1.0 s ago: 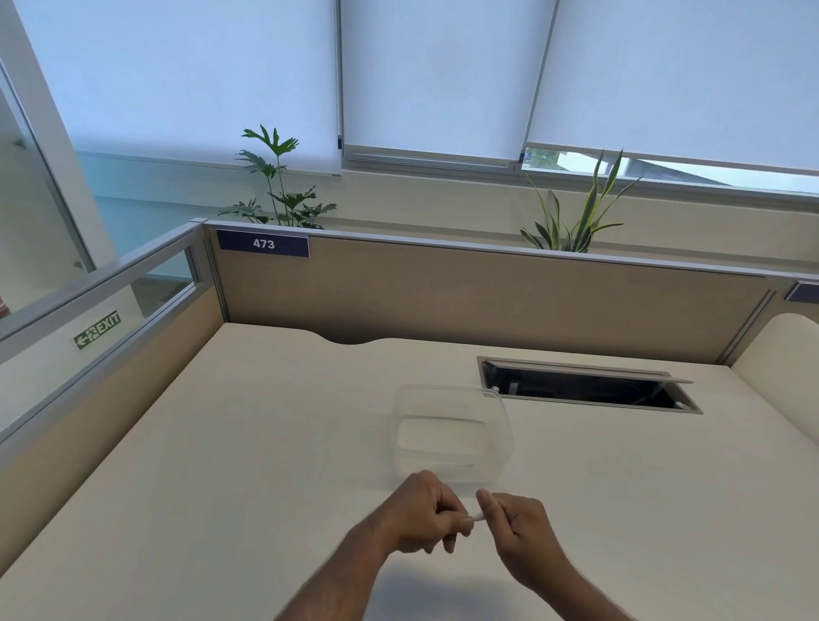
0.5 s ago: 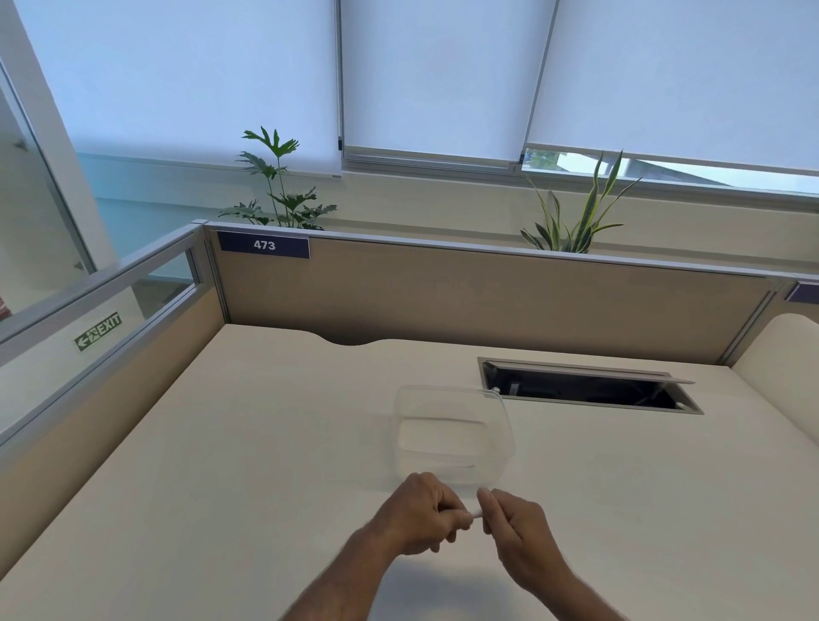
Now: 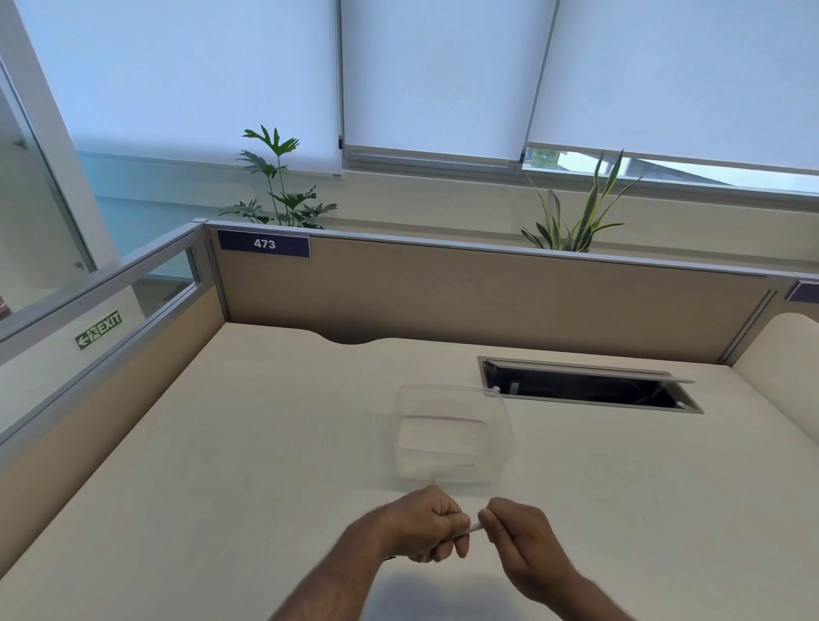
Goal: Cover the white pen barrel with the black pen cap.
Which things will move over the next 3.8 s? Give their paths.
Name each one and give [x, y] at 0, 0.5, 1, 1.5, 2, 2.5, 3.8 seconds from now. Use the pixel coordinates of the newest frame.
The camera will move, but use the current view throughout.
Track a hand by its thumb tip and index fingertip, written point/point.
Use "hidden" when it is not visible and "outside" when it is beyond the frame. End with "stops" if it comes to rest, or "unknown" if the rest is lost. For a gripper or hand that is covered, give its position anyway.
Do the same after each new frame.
white pen barrel: [475, 526] [469, 508] [460, 515] [468, 528] [466, 492] [503, 483] [489, 484]
black pen cap: hidden [376, 500] [395, 482] [457, 479] [476, 551] [495, 536] [499, 541]
left hand: [465, 517]/[463, 554] [473, 519]/[472, 507] [472, 523]/[470, 512] [464, 526]/[478, 528] [482, 502]/[474, 479] [436, 520]/[404, 474] [427, 563]/[378, 514]
right hand: [484, 508]/[502, 535] [483, 492]/[504, 532] [484, 474]/[475, 520] [476, 494]/[464, 491] [459, 516]/[463, 525] [501, 466]/[490, 496] [483, 475]/[471, 478]

